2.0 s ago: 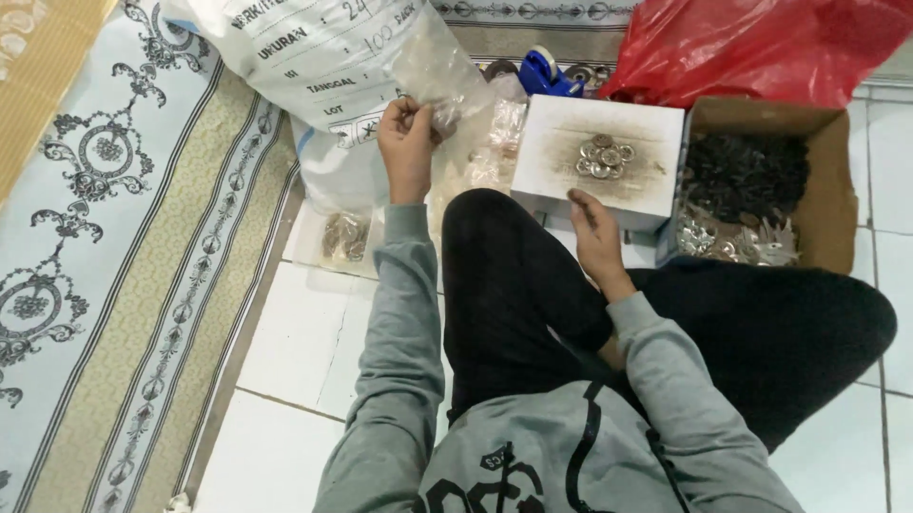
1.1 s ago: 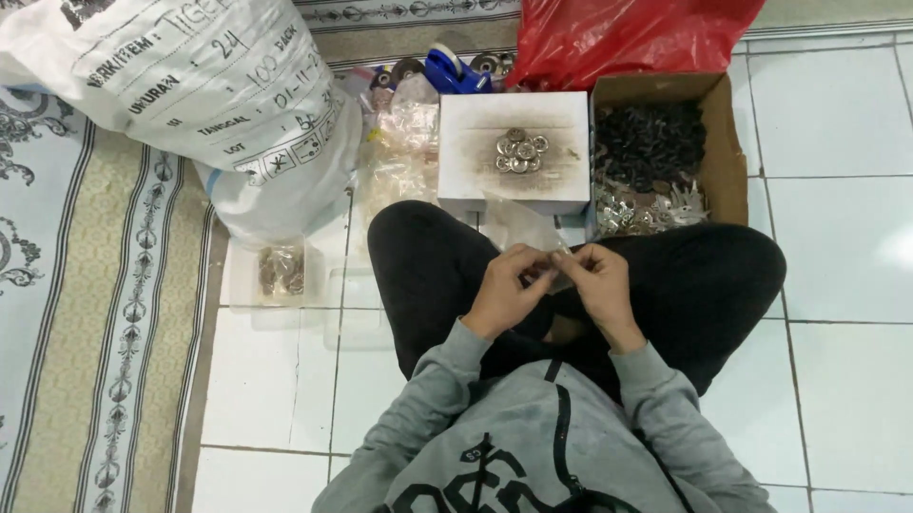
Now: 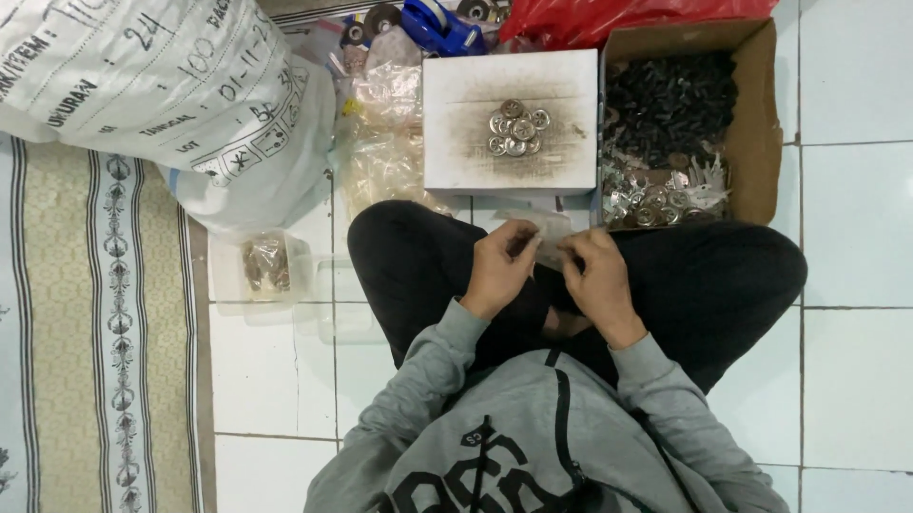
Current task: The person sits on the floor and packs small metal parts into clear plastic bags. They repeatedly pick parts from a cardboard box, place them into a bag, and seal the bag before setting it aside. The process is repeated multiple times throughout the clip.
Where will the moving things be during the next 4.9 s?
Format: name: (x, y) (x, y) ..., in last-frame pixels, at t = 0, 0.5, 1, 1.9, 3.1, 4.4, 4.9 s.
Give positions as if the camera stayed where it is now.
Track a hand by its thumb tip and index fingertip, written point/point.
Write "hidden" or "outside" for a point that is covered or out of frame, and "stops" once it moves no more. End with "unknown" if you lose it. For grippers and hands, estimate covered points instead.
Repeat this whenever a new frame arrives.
small clear plastic bag: (542, 232) (559, 238) (553, 221) (547, 234) (540, 209) (521, 157) (475, 108)
left hand: (537, 242)/(539, 232) (536, 238)/(540, 242) (526, 252)/(525, 238) (554, 258)/(544, 239) (537, 220)/(530, 212) (499, 168)/(511, 127) (456, 114)/(451, 95)
right hand: (567, 255)/(559, 245) (570, 250)/(553, 231) (576, 238)/(574, 230) (554, 259)/(559, 217) (549, 221)/(558, 188) (538, 163)/(538, 138) (506, 145)/(538, 99)

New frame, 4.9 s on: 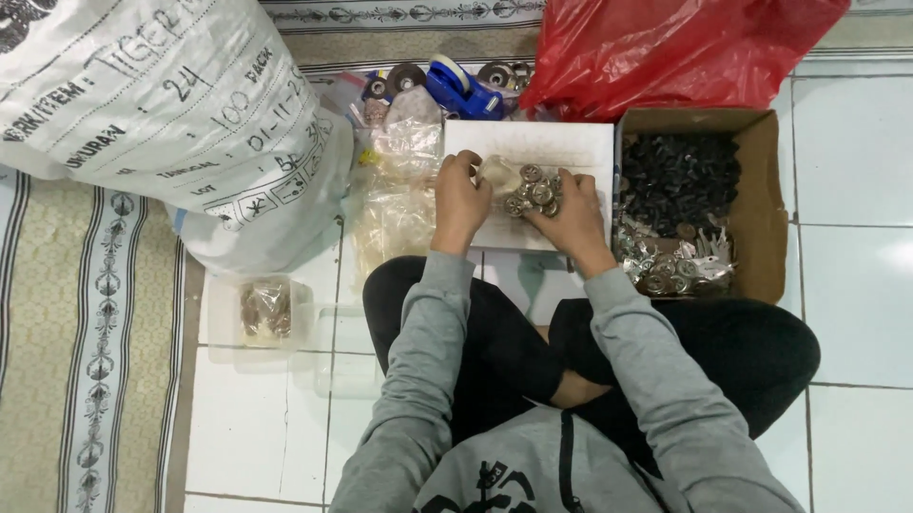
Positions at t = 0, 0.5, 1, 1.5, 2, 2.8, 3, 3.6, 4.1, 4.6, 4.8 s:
small clear plastic bag: (501, 177) (501, 171) (507, 172) (502, 175) (503, 176) (502, 176) (497, 163) (498, 172) (496, 169) (480, 169) (485, 171)
bunch of silver metal rings: (535, 191) (525, 196) (519, 203) (535, 194) (534, 194) (518, 200) (518, 200) (523, 192) (527, 189) (503, 188) (506, 203)
left hand: (482, 181)/(478, 163) (481, 174)/(476, 155) (490, 170)/(486, 157) (477, 168)/(477, 160) (483, 165)/(480, 163) (481, 162)/(476, 152) (471, 159)/(469, 152) (484, 170)/(475, 163) (480, 163)/(473, 160) (469, 161)/(470, 161) (468, 162)/(469, 161)
right hand: (529, 214)/(561, 172) (542, 200)/(543, 183) (525, 167)/(520, 156) (529, 223)/(565, 172) (541, 210)/(547, 187) (510, 171)/(508, 154) (520, 147)/(521, 123) (525, 190)/(541, 174) (536, 158)/(549, 155) (487, 174)/(482, 156) (492, 167)/(509, 138)

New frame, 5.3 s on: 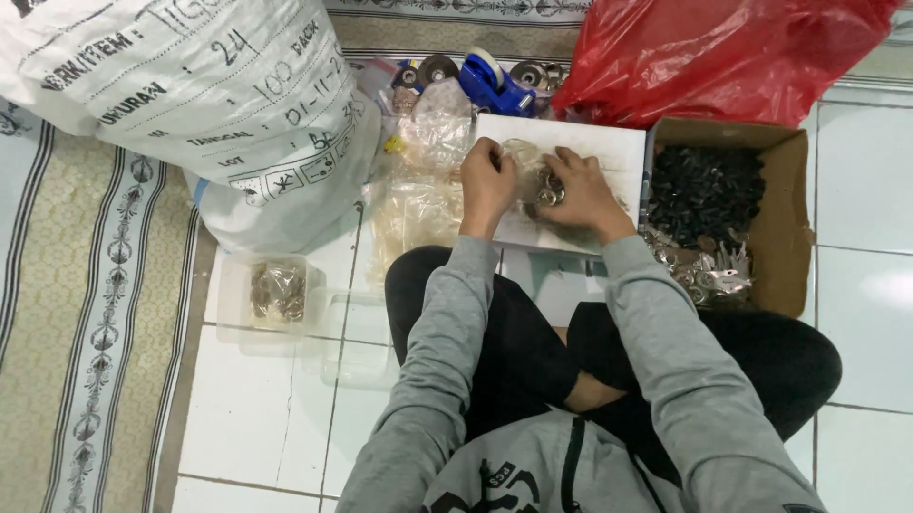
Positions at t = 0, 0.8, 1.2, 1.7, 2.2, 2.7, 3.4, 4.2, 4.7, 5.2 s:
small clear plastic bag: (524, 165) (532, 167) (534, 168) (522, 166) (535, 166) (536, 174) (537, 174) (536, 171) (539, 175) (546, 189)
bunch of silver metal rings: (551, 188) (565, 190) (561, 176) (529, 170) (554, 198) (554, 189) (554, 187) (567, 207) (556, 190) (547, 201)
left hand: (507, 158)/(503, 155) (512, 149)/(506, 141) (520, 151)/(515, 146) (509, 151)/(509, 150) (516, 164)/(514, 152) (523, 170)/(519, 159) (528, 171)/(522, 160) (523, 167)/(520, 159) (523, 169)/(518, 160) (539, 205)/(540, 181)
right hand: (534, 217)/(546, 159) (573, 180)/(580, 173) (548, 145)/(560, 144) (532, 167)/(532, 144) (558, 170)/(571, 152) (558, 200)/(568, 178) (554, 197)/(560, 189) (569, 215)/(578, 197) (562, 185)/(569, 180) (552, 193)/(547, 167)

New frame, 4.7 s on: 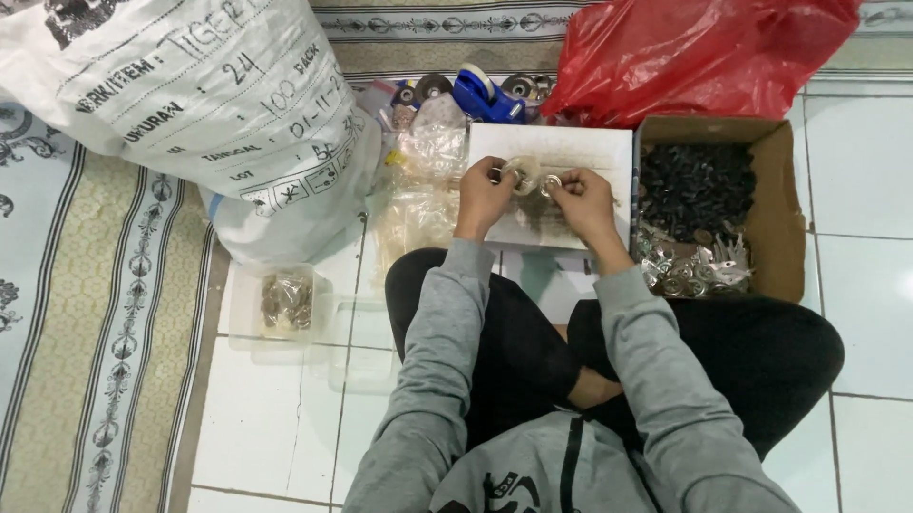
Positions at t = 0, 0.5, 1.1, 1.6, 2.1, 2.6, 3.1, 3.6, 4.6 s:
small clear plastic bag: (526, 178) (534, 191) (553, 207) (545, 204) (579, 207) (575, 214) (571, 226) (575, 224) (585, 219)
bunch of silver metal rings: (544, 191) (536, 203) (553, 211) (545, 207) (581, 205) (580, 205) (583, 210) stops
left hand: (510, 173)/(506, 165) (528, 206)/(528, 184) (546, 210)/(548, 188) (529, 221)/(531, 215) (563, 230)/(562, 217) (565, 230)/(567, 218) (559, 247)/(560, 226) (571, 271)/(569, 264) (552, 214)/(569, 180)
right hand: (549, 186)/(556, 181) (540, 195)/(534, 171) (563, 233)/(564, 225) (553, 229)/(554, 219) (579, 235)/(584, 218) (584, 220)/(564, 202) (581, 216)/(558, 200) (587, 214)/(563, 198) (595, 258)/(592, 247)

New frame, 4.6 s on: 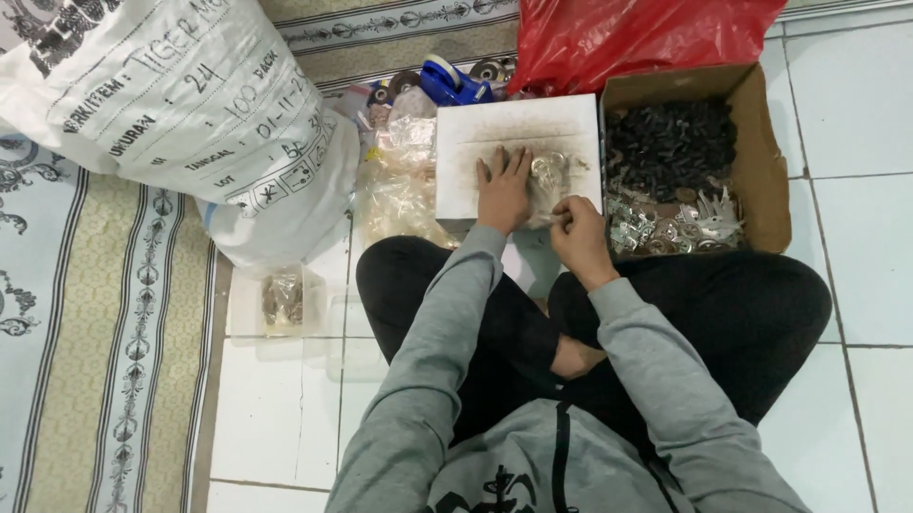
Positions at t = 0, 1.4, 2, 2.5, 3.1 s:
small clear plastic bag: (548, 187) (541, 189) (538, 181) (524, 174) (508, 185)
bunch of silver metal rings: (549, 172) (540, 175) (539, 165) (520, 157) (510, 168)
left hand: (517, 186)/(530, 151) (540, 235)/(531, 236) (520, 156)/(519, 143) (535, 224)/(535, 206) (482, 228)/(478, 207)
right hand: (560, 223)/(556, 212) (567, 233)/(561, 208) (560, 223)/(554, 198) (558, 218)/(551, 193) (527, 212)/(532, 187)

